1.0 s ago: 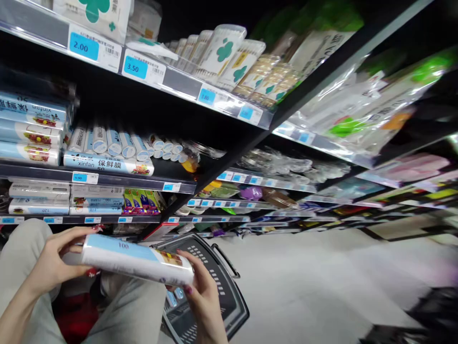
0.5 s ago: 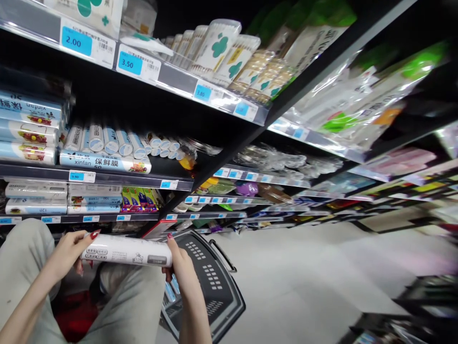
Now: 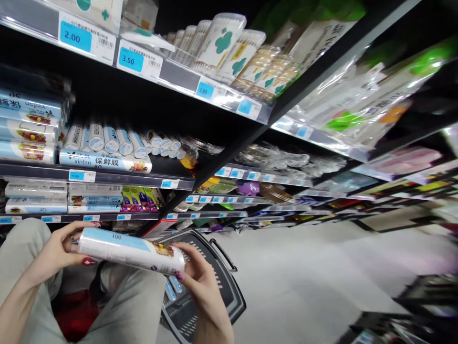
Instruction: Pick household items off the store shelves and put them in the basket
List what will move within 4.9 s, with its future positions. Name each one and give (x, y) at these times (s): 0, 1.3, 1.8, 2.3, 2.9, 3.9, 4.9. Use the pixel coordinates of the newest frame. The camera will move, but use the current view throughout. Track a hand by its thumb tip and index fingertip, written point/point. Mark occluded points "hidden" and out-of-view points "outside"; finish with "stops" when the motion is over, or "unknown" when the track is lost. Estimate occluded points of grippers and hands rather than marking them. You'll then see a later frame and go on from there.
blue and white roll of food bags: hidden hidden (156, 137) (171, 152) (131, 261) (128, 255) (134, 264)
left hand: (92, 256)/(93, 226) (102, 240)/(104, 228) unknown

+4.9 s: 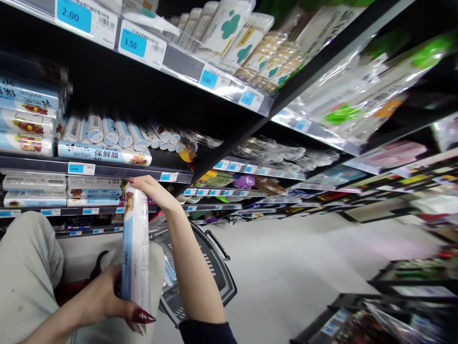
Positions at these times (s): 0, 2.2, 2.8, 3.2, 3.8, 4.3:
blue and white roll of food bags: hidden hidden (141, 259) (142, 269) (136, 255) (132, 245)

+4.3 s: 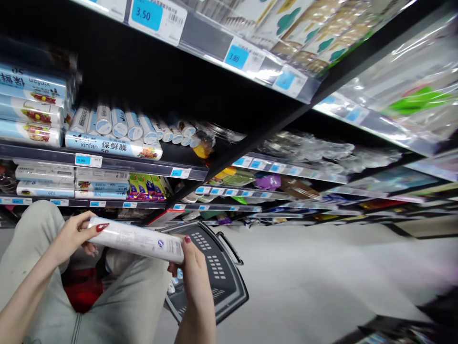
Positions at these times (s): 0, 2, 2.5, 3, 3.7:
blue and white roll of food bags: (185, 128) (190, 122) (191, 122) (160, 224) (158, 298)
left hand: (105, 225)/(100, 225) (102, 214)/(105, 215) unknown
right hand: (182, 234)/(167, 243) (196, 127)/(200, 129) (191, 117)/(199, 119) (206, 242)/(202, 238) (194, 322)/(201, 290)

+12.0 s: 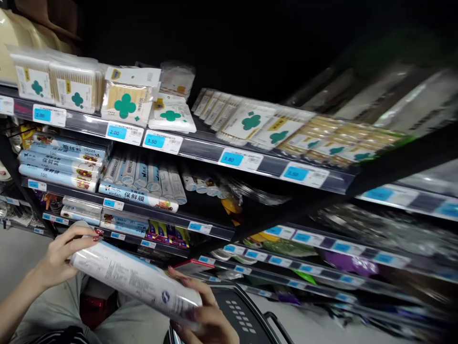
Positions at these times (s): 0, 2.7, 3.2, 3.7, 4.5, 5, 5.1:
blue and white roll of food bags: hidden (198, 175) (212, 178) (192, 245) (162, 252) stops
right hand: (179, 317)/(183, 315) (192, 172)/(195, 174) (206, 174)/(210, 177) (234, 278)/(229, 259) (215, 259)/(197, 269) (209, 252)/(199, 273) (209, 252)/(199, 273)

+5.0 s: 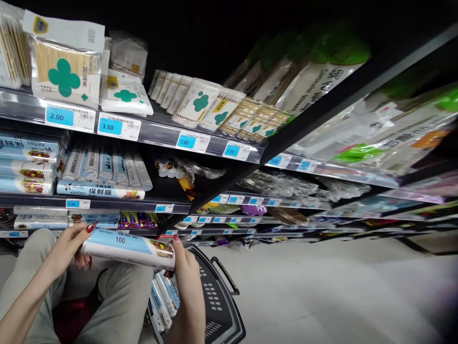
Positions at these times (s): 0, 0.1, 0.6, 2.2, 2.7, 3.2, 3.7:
blue and white roll of food bags: (129, 248) (129, 248) (142, 259) hidden hidden hidden hidden
blue and white roll of food bags: hidden hidden hidden hidden hidden (184, 227) (135, 251)
left hand: (97, 230)/(91, 240) (96, 228)/(89, 241) (89, 255)/(92, 237) unknown
right hand: (173, 234)/(166, 256) (173, 234)/(166, 255) (183, 283)/(198, 277) (200, 231)/(191, 228) unknown

